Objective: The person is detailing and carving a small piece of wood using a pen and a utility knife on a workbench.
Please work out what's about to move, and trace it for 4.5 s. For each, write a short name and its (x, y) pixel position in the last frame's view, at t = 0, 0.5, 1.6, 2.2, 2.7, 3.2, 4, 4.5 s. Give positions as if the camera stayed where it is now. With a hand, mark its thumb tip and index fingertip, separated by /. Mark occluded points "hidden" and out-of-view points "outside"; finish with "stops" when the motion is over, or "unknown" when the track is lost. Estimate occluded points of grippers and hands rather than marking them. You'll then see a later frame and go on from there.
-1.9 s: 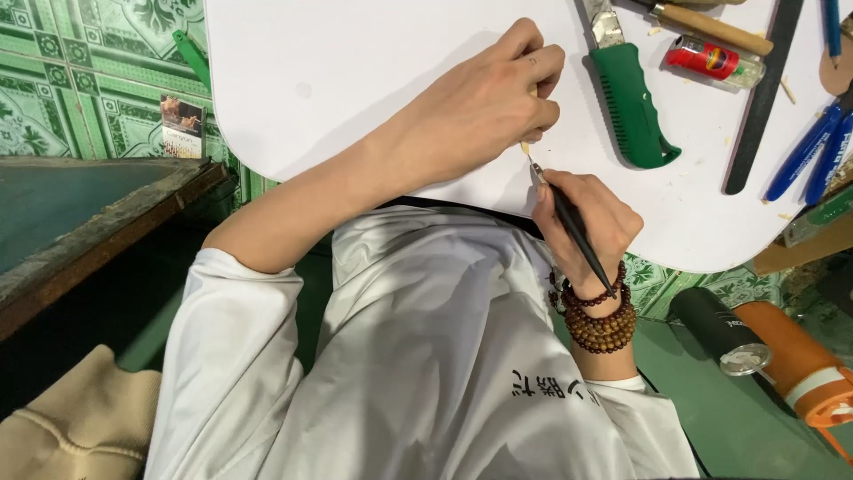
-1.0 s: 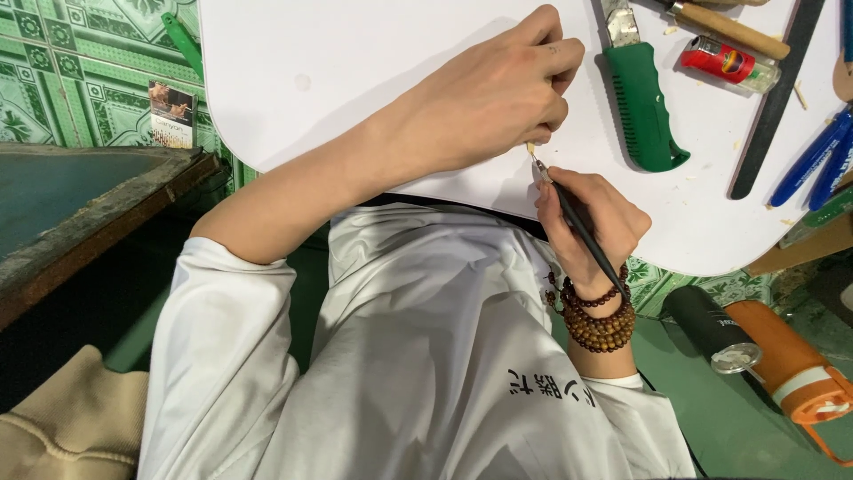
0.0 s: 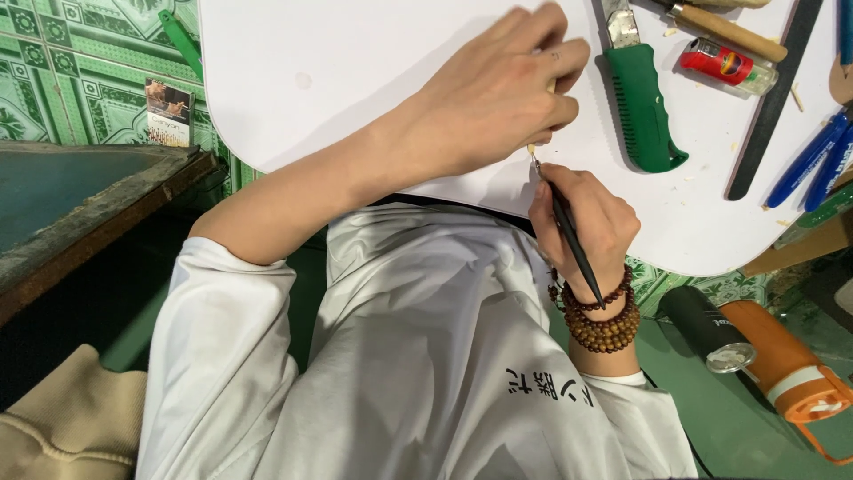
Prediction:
black pen-style carving knife: (570, 235) (568, 232) (568, 234) (621, 209) (608, 205) (600, 209) (589, 200) (610, 187)
small tapered wood piece: (541, 119) (541, 122) (533, 142) (545, 109) (555, 118) (556, 116) (575, 107) (574, 108)
left hand: (555, 123)/(543, 115) (548, 116)/(533, 123) (551, 118)/(523, 135) (559, 130)/(535, 135) (555, 130)/(558, 124) (546, 126)/(540, 134) (570, 113)/(600, 109) (570, 111)/(590, 117)
right hand: (546, 182)/(546, 172) (548, 179)/(539, 164) (548, 185)/(539, 171) (556, 179)/(561, 169) (550, 169)/(557, 162) (544, 171)/(548, 164) (537, 165)/(541, 154) (544, 156)/(545, 149)

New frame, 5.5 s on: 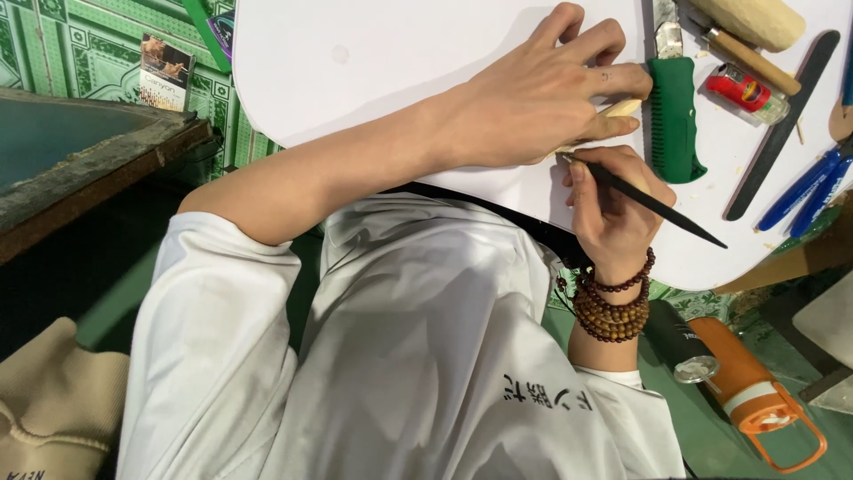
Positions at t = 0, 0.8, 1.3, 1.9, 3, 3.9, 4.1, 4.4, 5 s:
black pen-style carving knife: (644, 199) (632, 216) (632, 215) (638, 219) (643, 212) (655, 208) (663, 229) (627, 240) (620, 232)
small tapered wood piece: (608, 119) (606, 119) (608, 120) (606, 123) (609, 122) (609, 123) (591, 120) (580, 129) (582, 125)
left hand: (592, 107)/(620, 118) (605, 126)/(626, 129) (615, 130)/(636, 130) (595, 118)/(630, 127) (613, 130)/(634, 129) (606, 122)/(619, 127) (589, 137)/(603, 114) (595, 132)/(585, 134) (603, 133)/(572, 139)
right hand: (583, 160)/(579, 156) (581, 168)/(583, 168) (583, 168)/(583, 166) (587, 174)/(590, 171) (591, 166)/(585, 167) (595, 165)/(594, 166) (610, 180)/(612, 178) (600, 185)/(595, 188) (599, 179)/(585, 179)

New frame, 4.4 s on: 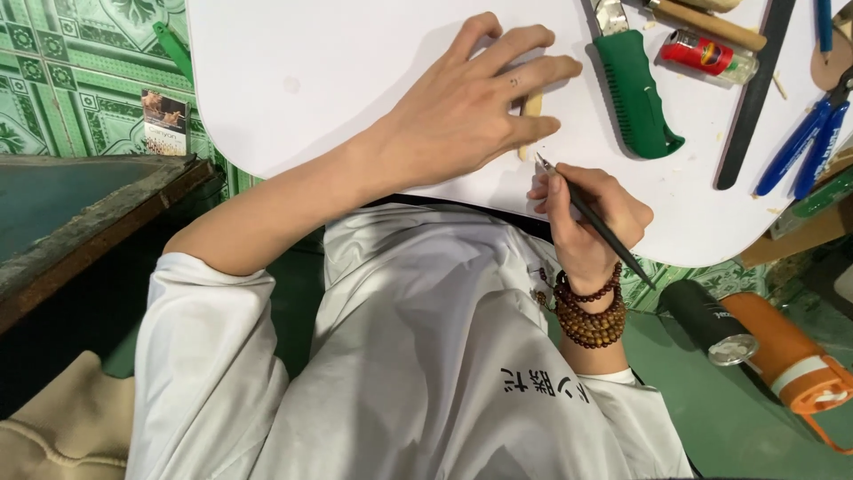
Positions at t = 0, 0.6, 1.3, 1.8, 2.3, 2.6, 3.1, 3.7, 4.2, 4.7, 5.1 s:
black pen-style carving knife: (596, 221) (585, 213) (599, 264) (628, 299) (638, 303) (651, 307) (655, 309) (638, 306) (635, 314) (645, 340) (642, 341)
small tapered wood piece: (530, 116) (530, 112) (540, 155) (599, 210) (634, 258) (652, 272) (654, 277) (633, 260) (587, 227) (563, 220) (566, 223)
left hand: (545, 117)/(536, 121) (551, 117)/(524, 128) (541, 165)/(556, 143) (594, 240)/(627, 177) (628, 279)/(661, 228) (629, 294)/(678, 241) (641, 305)/(678, 253) (619, 277)/(665, 229) (614, 236)/(655, 200) (628, 222)/(654, 218) (619, 229)/(648, 222)
right hand: (560, 169)/(558, 173) (554, 163)/(546, 165) (586, 215)/(595, 201) (625, 314)/(632, 263) (634, 325)/(659, 304) (654, 323)/(646, 311) (662, 306)/(652, 292) (651, 306)/(639, 297) (618, 276)/(655, 267) (636, 271)/(651, 259) (626, 272)/(644, 260)

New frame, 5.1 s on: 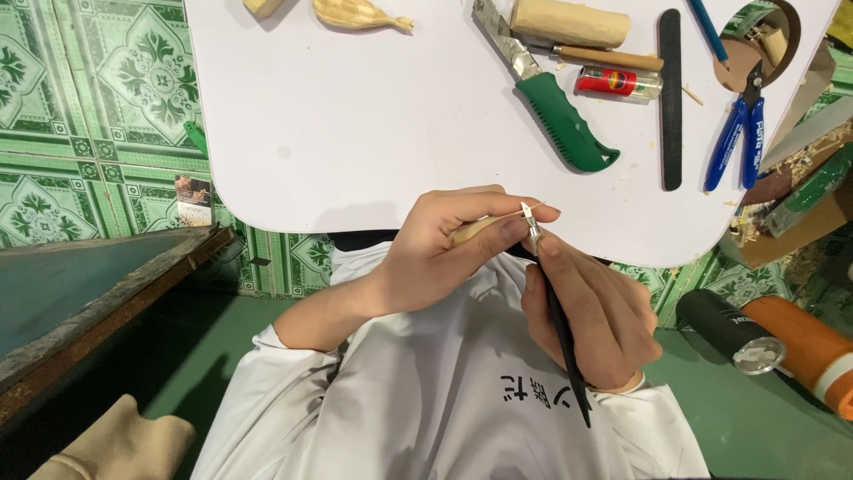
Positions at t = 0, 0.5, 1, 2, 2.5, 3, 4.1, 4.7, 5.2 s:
black pen-style carving knife: (558, 316) (553, 314) (557, 316) (557, 311) (620, 321) (620, 328) (619, 260) (625, 275) (630, 272)
small tapered wood piece: (482, 227) (482, 226) (483, 226) (483, 224) (504, 227) (500, 230) (532, 214) (528, 228) (513, 243)
left hand: (524, 226)/(547, 217) (520, 225)/(540, 215) (517, 227)/(542, 209) (520, 220)/(544, 209) (512, 223)/(550, 217) (514, 224)/(553, 215) (524, 225)/(522, 204) (523, 220)/(529, 216) (519, 206)/(517, 211)
right hand: (540, 261)/(546, 247) (537, 259)/(545, 246) (533, 261)/(545, 249) (533, 251)/(545, 239) (594, 283)/(596, 241) (590, 284)/(600, 248) (538, 217)/(537, 216) (531, 227)/(531, 223) (545, 230)/(540, 224)

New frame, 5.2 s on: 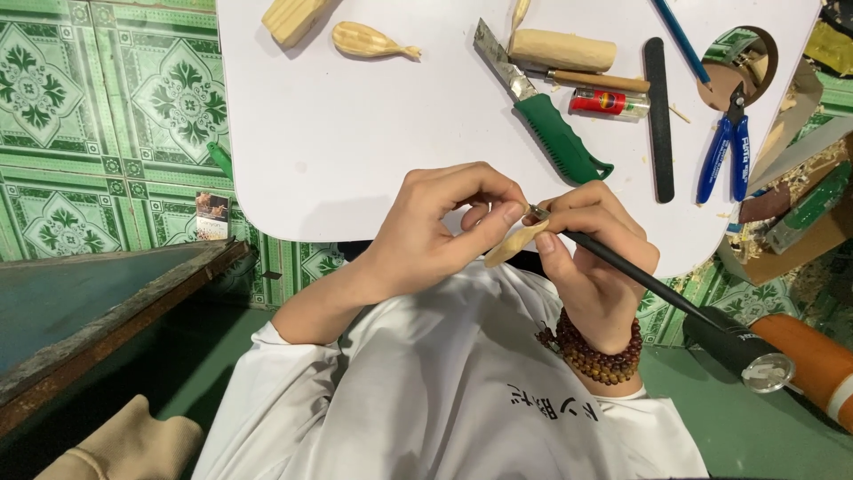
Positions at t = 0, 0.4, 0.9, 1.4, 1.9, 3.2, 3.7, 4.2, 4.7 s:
black pen-style carving knife: (622, 268) (619, 263) (599, 270) (581, 295) (580, 295) (593, 247) (613, 249) (565, 219) (581, 266)
small tapered wood piece: (514, 243) (516, 238) (492, 211) (495, 232) (492, 232) (493, 230) (469, 209) (472, 169) (475, 191)
left hand: (518, 206)/(517, 211) (453, 138)/(458, 146) (512, 208)/(528, 201) (524, 230)/(549, 205) (522, 234)/(544, 205) (501, 236)/(532, 217) (483, 219)/(497, 199) (478, 176)/(488, 151) (489, 199)/(494, 185)
right hand: (543, 230)/(539, 225) (542, 230)/(540, 222) (572, 227)/(571, 204) (552, 266)/(566, 254) (558, 264)/(571, 249) (557, 213)/(552, 208) (596, 206)/(577, 184) (531, 184)/(528, 176) (562, 229)/(550, 216)

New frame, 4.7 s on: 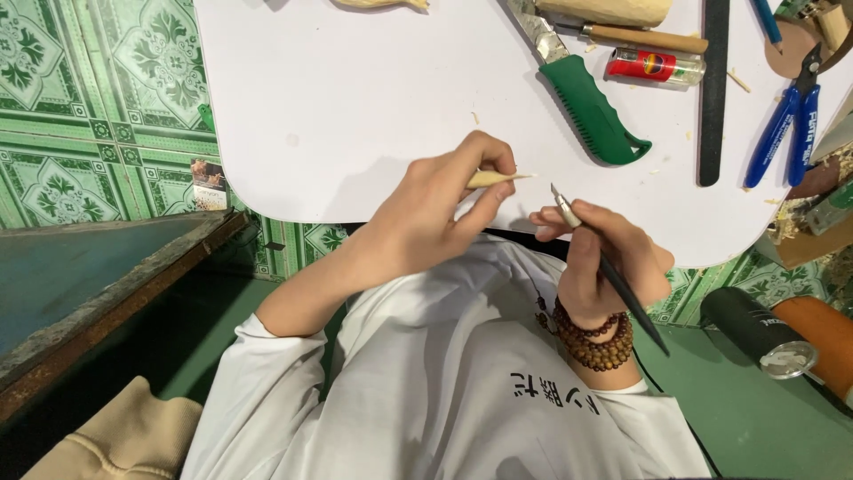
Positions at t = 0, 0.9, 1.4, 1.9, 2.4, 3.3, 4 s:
black pen-style carving knife: (609, 269) (582, 310) (588, 317) (581, 318) (582, 321) (578, 321) (604, 328)
small tapered wood piece: (489, 179) (536, 225) (546, 242) (546, 244) (539, 242) (538, 247) (536, 256)
left hand: (506, 188)/(513, 172) (543, 238)/(565, 205) (553, 254)/(579, 224) (545, 243)/(575, 227) (541, 247)/(568, 217) (542, 257)/(571, 221) (556, 271)/(570, 240)
right hand: (589, 225)/(576, 209) (560, 276)/(577, 258) (570, 289)/(592, 277) (568, 278)/(585, 271) (565, 288)/(588, 276) (566, 279)/(580, 279) (613, 310)/(605, 276)

